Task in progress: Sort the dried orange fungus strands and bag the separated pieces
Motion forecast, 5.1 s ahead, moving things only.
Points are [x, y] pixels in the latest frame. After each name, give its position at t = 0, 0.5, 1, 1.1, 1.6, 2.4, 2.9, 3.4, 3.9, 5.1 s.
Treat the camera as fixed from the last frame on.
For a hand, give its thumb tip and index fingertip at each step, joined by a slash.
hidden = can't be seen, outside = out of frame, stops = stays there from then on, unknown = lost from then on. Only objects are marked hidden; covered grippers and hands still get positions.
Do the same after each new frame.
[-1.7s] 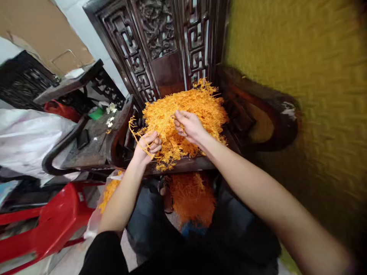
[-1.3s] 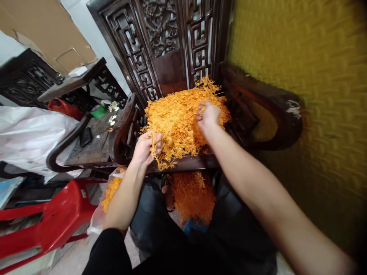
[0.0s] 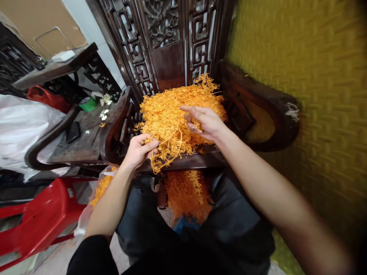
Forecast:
sparse orange branching sprig: [165, 151] [167, 165] [168, 166] [167, 167] [163, 175] [166, 155] [169, 157] [171, 152] [171, 149] [167, 146]
handful of small orange pieces: [194, 126] [215, 103] hidden hidden hidden hidden hidden [182, 134] [199, 125] hidden
left hand: [160, 142]/[155, 145] [164, 154]/[156, 158] [170, 164]/[165, 165] [168, 165]/[162, 168] [166, 171]/[157, 174] [164, 152]/[167, 133] [170, 153]/[166, 125] [169, 151]/[168, 128] [165, 139]/[165, 135] [166, 133]/[160, 132]
right hand: [189, 108]/[181, 109] [218, 79]/[210, 94] [171, 146]/[171, 144] [171, 142]/[177, 143] [163, 148]/[168, 152] [164, 139]/[164, 141] [167, 148]/[166, 148] [172, 131]/[173, 135] [190, 114]/[188, 115] [172, 133]/[169, 134]

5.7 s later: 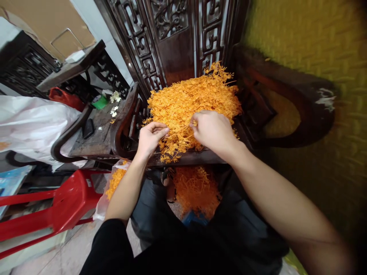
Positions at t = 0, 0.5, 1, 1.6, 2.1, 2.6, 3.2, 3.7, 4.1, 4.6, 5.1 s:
sparse orange branching sprig: [175, 141] [176, 140] [174, 148] [175, 145] [186, 147] [188, 159] [179, 149] [177, 153] [178, 137] [162, 135] [171, 143]
handful of small orange pieces: hidden [198, 120] hidden hidden hidden [227, 93] [219, 117] [193, 128] [212, 118] [238, 103] [197, 130]
left hand: [172, 129]/[166, 127] [169, 123]/[166, 121] [171, 124]/[167, 122] [166, 115]/[163, 112] [177, 120]/[176, 117] [184, 125]/[179, 128] [171, 126]/[169, 128] [164, 121]/[159, 117] [179, 125]/[179, 131] [160, 127]/[158, 133] [163, 131]/[163, 134]
right hand: [194, 126]/[192, 125] [180, 124]/[181, 120] [172, 130]/[180, 135] [166, 123]/[176, 131] [190, 111]/[187, 105] [222, 99]/[217, 100] [199, 128]/[195, 118] [182, 135]/[185, 138] [175, 123]/[183, 126] [226, 94]/[234, 96] [183, 134]/[182, 127]

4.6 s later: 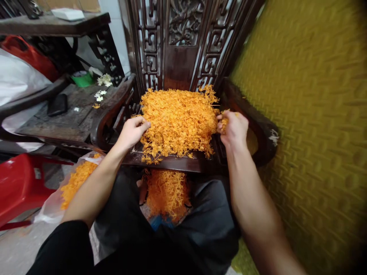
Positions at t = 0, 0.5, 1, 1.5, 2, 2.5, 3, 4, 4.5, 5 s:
sparse orange branching sprig: [154, 134] [162, 142] [164, 139] [191, 174] hidden hidden hidden hidden hidden hidden
handful of small orange pieces: [224, 122] [189, 136] [185, 138] [224, 124] [179, 140] [115, 151] [57, 162] [80, 188] hidden hidden
left hand: [153, 125]/[150, 130] [158, 130]/[156, 132] [171, 134]/[155, 133] [179, 176]/[178, 173] [192, 143]/[186, 117] [171, 124]/[165, 131] [42, 152]/[61, 155] [83, 180]/[89, 176] [170, 137]/[173, 119] [161, 145]/[171, 139]
right hand: [217, 112]/[222, 115] [176, 136]/[175, 130] [171, 136]/[174, 141] [221, 107]/[222, 114] unknown

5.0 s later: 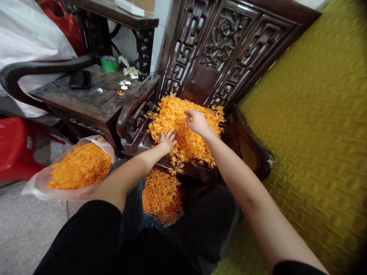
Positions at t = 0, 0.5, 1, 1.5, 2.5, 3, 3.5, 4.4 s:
bushy orange branching sprig: hidden [200, 120] [273, 45] [245, 76] [194, 133] [183, 130] [195, 150] [191, 156]
left hand: [170, 146]/[179, 143] [180, 133]/[176, 118] [178, 134]/[171, 119] [175, 129]/[173, 115] [178, 122]/[181, 119] [195, 124]/[186, 130] [206, 140]/[198, 149] [200, 141]/[196, 150]
right hand: [187, 119]/[184, 113] [195, 105]/[197, 104] outside/[283, 6] unknown

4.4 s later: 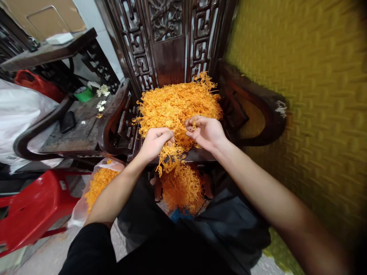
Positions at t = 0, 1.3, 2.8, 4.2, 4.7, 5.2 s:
bushy orange branching sprig: [171, 151] [181, 140] [179, 150] [173, 143] [176, 140] [178, 142]
left hand: [174, 132]/[174, 143] [180, 126]/[182, 131] [185, 133]/[176, 135] [174, 125]/[167, 130] [174, 120]/[168, 125] [174, 115]/[169, 119]
right hand: [195, 124]/[195, 120] [188, 120]/[186, 116] [182, 113]/[184, 119] [177, 116]/[178, 121] [181, 125]/[182, 125] [176, 135]/[173, 139]

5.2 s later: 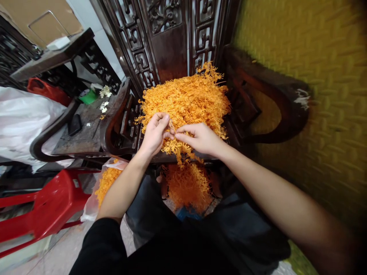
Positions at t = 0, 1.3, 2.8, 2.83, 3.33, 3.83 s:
left hand: [172, 114]/[168, 118] [172, 123]/[169, 114] [170, 121]/[164, 121] [171, 121]/[165, 121] [169, 120]/[165, 116] [175, 127]/[165, 118]
right hand: [175, 135]/[173, 139] [193, 116]/[199, 125] [178, 118]/[178, 127] [174, 123]/[175, 124] [170, 124]/[173, 123] [171, 123]/[171, 122]

